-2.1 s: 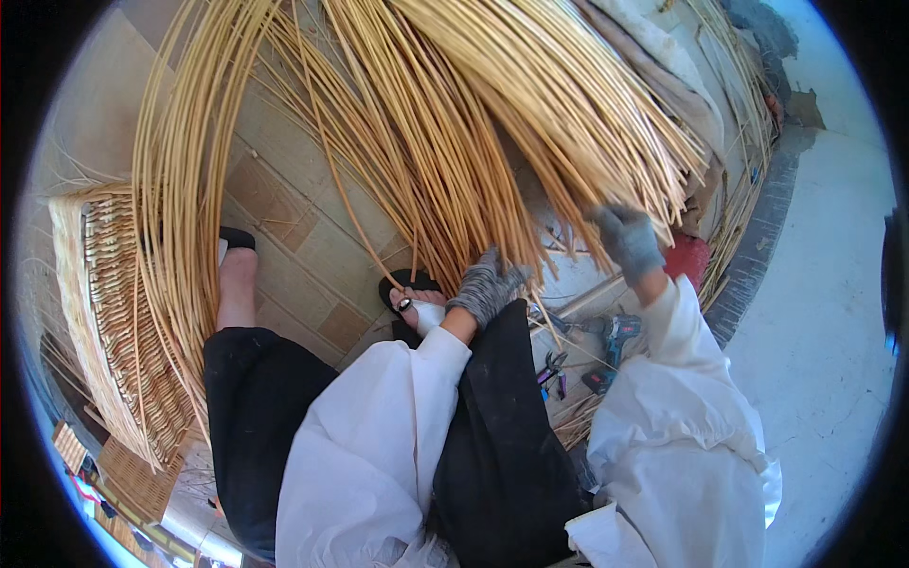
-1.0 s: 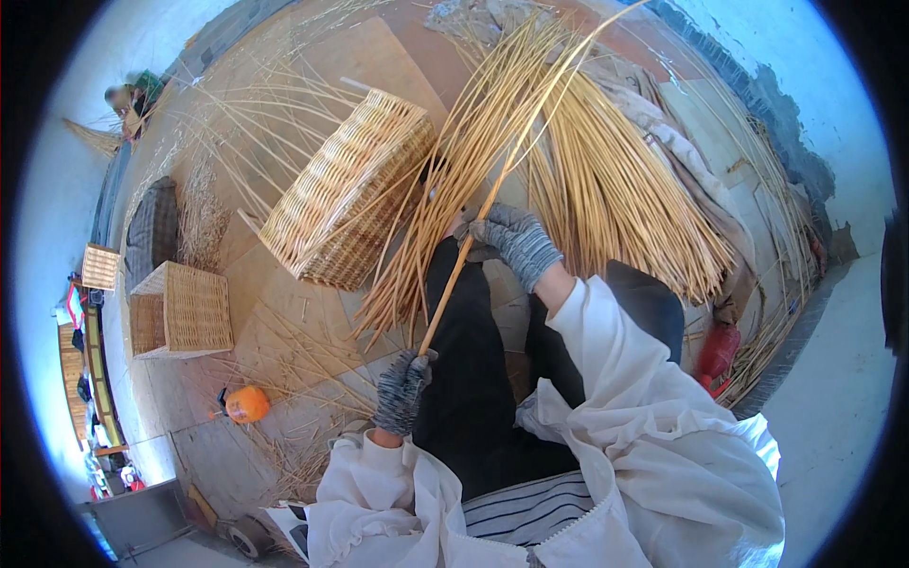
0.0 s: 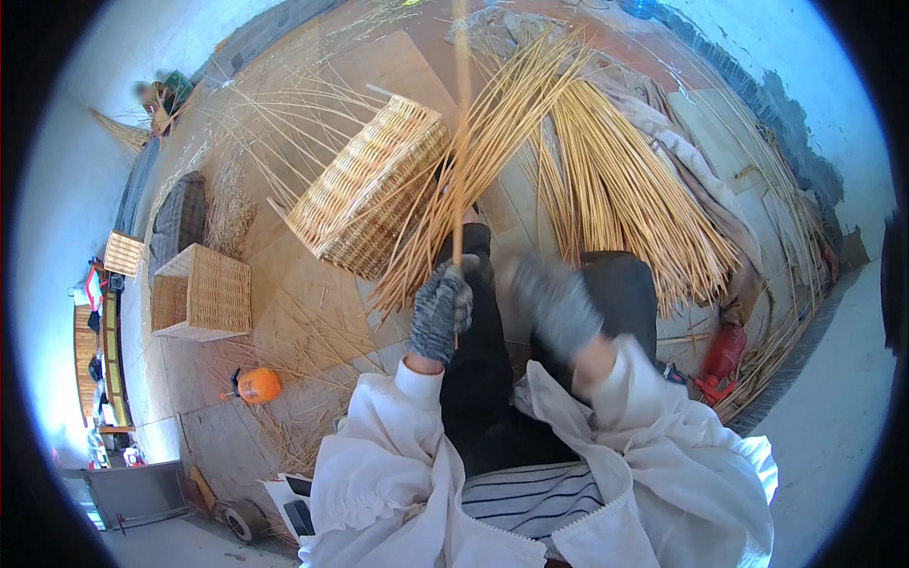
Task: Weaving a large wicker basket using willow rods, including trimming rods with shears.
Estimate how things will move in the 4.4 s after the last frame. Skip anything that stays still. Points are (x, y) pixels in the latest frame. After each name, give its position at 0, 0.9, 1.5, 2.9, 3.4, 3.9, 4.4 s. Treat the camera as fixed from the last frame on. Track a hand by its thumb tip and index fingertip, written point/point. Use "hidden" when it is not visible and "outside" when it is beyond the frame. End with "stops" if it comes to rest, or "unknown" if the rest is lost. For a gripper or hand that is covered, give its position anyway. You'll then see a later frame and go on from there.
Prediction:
forked willow rod: (460, 163) (444, 178) (536, 195) (451, 151) hidden hidden hidden
small bunch of willow rods: hidden hidden hidden (470, 165) (455, 193) (455, 174) (456, 197)
left hand: (459, 271)/(476, 266) (458, 293)/(474, 288) (443, 329)/(449, 321) (441, 202)/(443, 197) (435, 214)/(433, 211) (444, 206)/(444, 207) (436, 221)/(433, 214)
right hand: (504, 250)/(514, 241) (494, 279)/(495, 274) (496, 202)/(493, 204) (509, 203)/(509, 206) (466, 193)/(472, 201) (468, 167)/(470, 174) (691, 357)/(690, 361)

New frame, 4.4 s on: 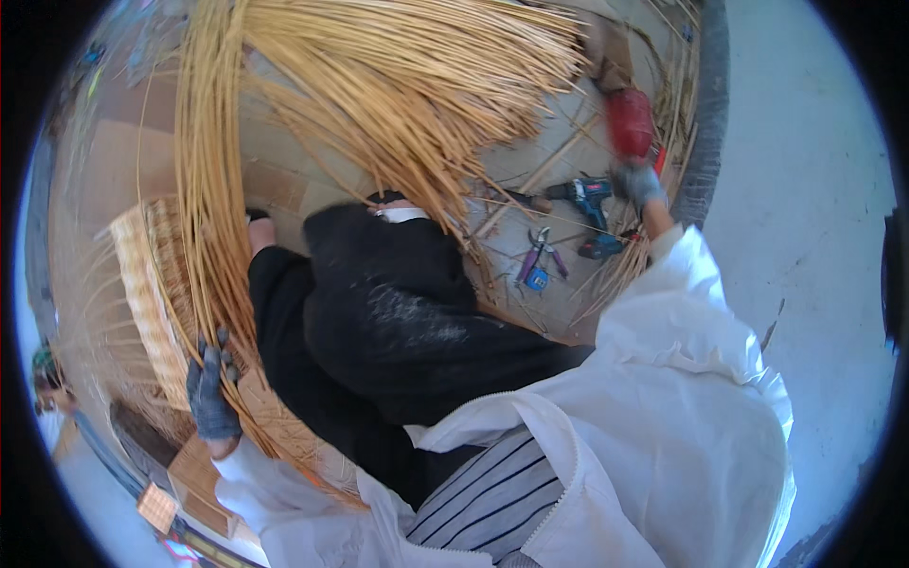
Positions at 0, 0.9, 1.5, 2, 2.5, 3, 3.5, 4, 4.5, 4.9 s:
purple-handled pruning shears: (538, 253) (569, 266) (385, 348) (447, 265) (459, 305) (470, 345) (469, 333) (399, 373) (392, 352) (472, 305)
small bunch of willow rods: (210, 291) (255, 329) (249, 489) (264, 438) (375, 401) (362, 438) (347, 434) (285, 511) (278, 445) (173, 244)
left hand: (217, 352)/(213, 331) (299, 402)/(292, 373) (377, 545)/(351, 507) (367, 510)/(347, 469) (433, 477)/(430, 455) (439, 496)/(433, 478) (421, 497)/(426, 484) (384, 547)/(413, 558) (368, 518)/(399, 524) (222, 344)/(215, 348)
right hand: (601, 173)/(602, 175) (559, 261)/(565, 249) (405, 454)/(388, 406) (446, 369)/(451, 331) (469, 403)/(464, 374) (504, 396)/(496, 355) (500, 398)/(492, 358) (417, 446)/(411, 410) (413, 400)/(414, 373) (419, 368)/(425, 345)

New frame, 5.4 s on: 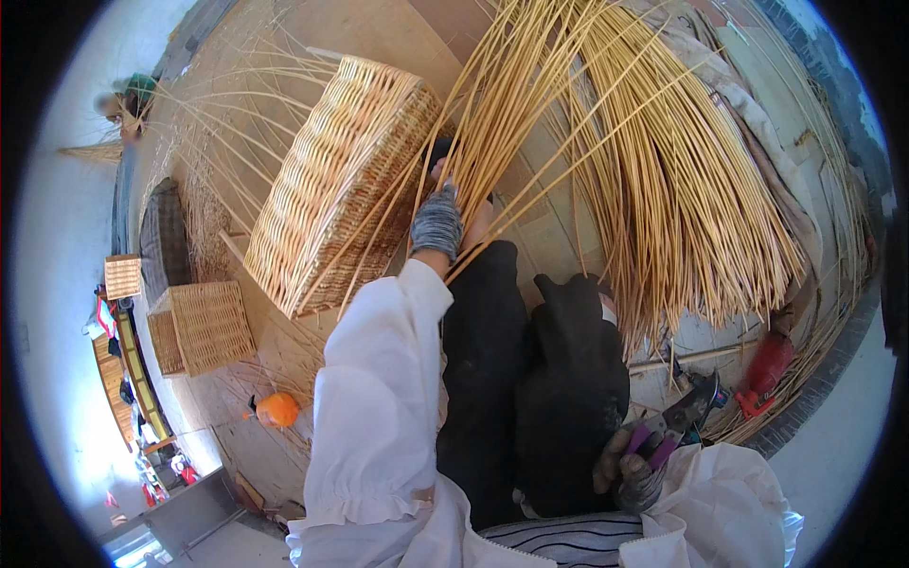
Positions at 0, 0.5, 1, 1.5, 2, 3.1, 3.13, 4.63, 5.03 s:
purple-handled pruning shears: (668, 426) (656, 424) (633, 356) (722, 357) (784, 406) (711, 515) (724, 520) (515, 489) (610, 434)
thin willow rod: hidden (482, 152) (672, 223) (773, 220) (859, 332) (714, 434) (696, 447) (224, 540) (198, 479)
long willow rod: hidden hidden (623, 355) (624, 453) (729, 457) (532, 537) (532, 543) (448, 503) (442, 470)
branched willow rod: hidden hidden hidden hidden hidden hidden hidden (536, 142) (526, 210)
left hand: (457, 202)/(449, 191) (447, 231)/(447, 220) (524, 429)/(533, 384) (511, 497)/(523, 452) (529, 561)/(542, 535) (479, 533)/(472, 520) (481, 538)/(476, 526) outside (231, 487)/(241, 475)
right hand: (632, 460)/(616, 452) (625, 464)/(602, 446) (593, 388)/(675, 350) (632, 398)/(679, 364) (729, 441)/(795, 402) (628, 545)/(629, 516) (626, 554)/(626, 522) (447, 520)/(458, 487) (569, 421)/(564, 425)

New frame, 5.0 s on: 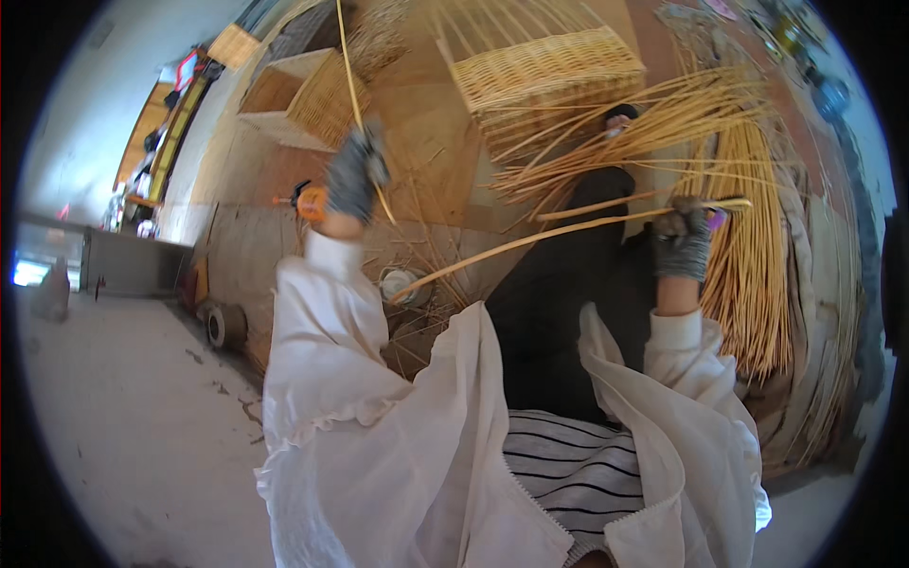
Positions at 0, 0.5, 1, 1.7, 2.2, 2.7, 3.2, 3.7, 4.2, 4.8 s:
purple-handled pruning shears: (710, 217) (644, 148) (742, 205) (718, 255) (701, 256) (694, 234) (690, 234) (685, 234) (708, 215) (705, 141)
thin willow rod: (352, 92) (412, 187) hidden hidden hidden hidden hidden hidden hidden hidden
branched willow rod: (625, 202) (614, 218) (651, 196) (651, 196) (651, 196) (651, 196) (651, 196) (651, 196) (652, 216) (662, 216)
bunch of branched willow rods: hidden hidden (641, 139) (641, 139) (635, 135) (644, 132) (641, 131) (644, 129) (649, 137) (665, 134)
left hand: (355, 132)/(373, 135) (376, 306)/(387, 295) (523, 231)/(495, 198) (611, 151)/(609, 137) (613, 144)/(609, 144) (623, 158)/(631, 143) (617, 147)/(619, 139) (624, 164)/(619, 141) (643, 149)/(637, 149) (665, 150)/(664, 138)
right hand: (693, 198)/(691, 199) (608, 157)/(611, 157) (710, 195)/(713, 193) (696, 249)/(696, 250) (677, 250)/(679, 253) (673, 233)/(679, 235) (668, 233)/(674, 235) (664, 234)/(669, 238) (685, 208)/(687, 212) (678, 132)/(679, 137)

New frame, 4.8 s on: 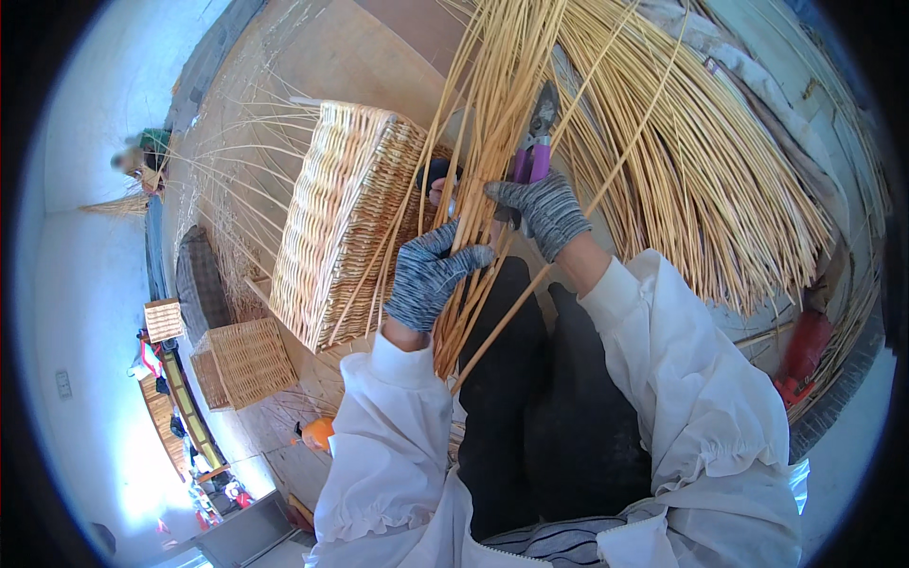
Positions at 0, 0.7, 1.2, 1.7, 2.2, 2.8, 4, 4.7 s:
purple-handled pruning shears: (537, 142) (690, 349) (790, 485) (595, 540) (573, 541) (568, 540) (596, 545) (610, 538)
bunch of branched willow rods: (486, 177) (527, 280) (495, 442) (506, 498) (465, 489) (479, 520) (478, 511) (491, 521)
left hand: (487, 258)/(478, 219) (510, 532)/(522, 487) outside outside outside outside outside outside
right hand: (487, 188)/(500, 175) (545, 436)/(554, 394) (655, 540)/(686, 514) (573, 548)/(639, 532) (582, 545)/(633, 536) (554, 548)/(608, 535) (575, 556)/(649, 535) (565, 555)/(651, 526)

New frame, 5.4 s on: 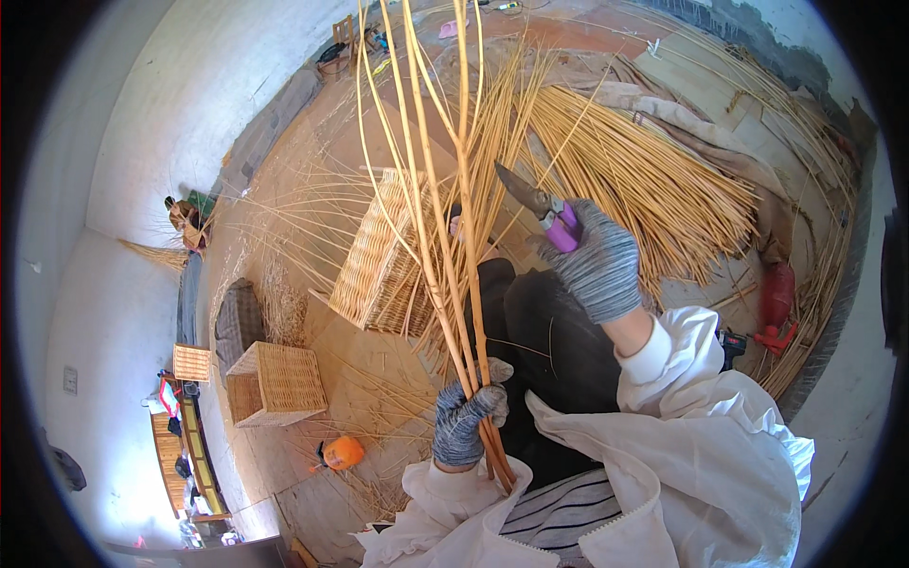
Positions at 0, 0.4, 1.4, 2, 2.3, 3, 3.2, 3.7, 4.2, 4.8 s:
purple-handled pruning shears: (545, 207) (528, 195) (544, 288) (515, 265) (508, 250) (502, 308) (501, 320) (503, 323) (503, 235) (503, 254)
bunch of branched willow rods: (452, 256) (479, 243) (485, 279) (474, 278) (476, 270) (468, 297) (472, 294) (477, 283) (463, 257) (478, 276)
left hand: (494, 394)/(501, 370) (501, 395)/(508, 373) (516, 365)/(494, 335) (516, 367)/(489, 334) (519, 362)/(492, 334) (493, 382)/(509, 373) (503, 379)/(506, 368) (511, 381)/(508, 370) (503, 380)/(505, 358) (495, 380)/(496, 352)
right hand: (536, 249)/(564, 216) (510, 224)/(549, 205) (545, 312)/(564, 268) (539, 284)/(553, 236) (538, 265)/(546, 215) (502, 360)/(508, 351) (508, 378)/(516, 365) (506, 377)/(517, 362) (475, 297)/(481, 286) (503, 290)/(527, 237)

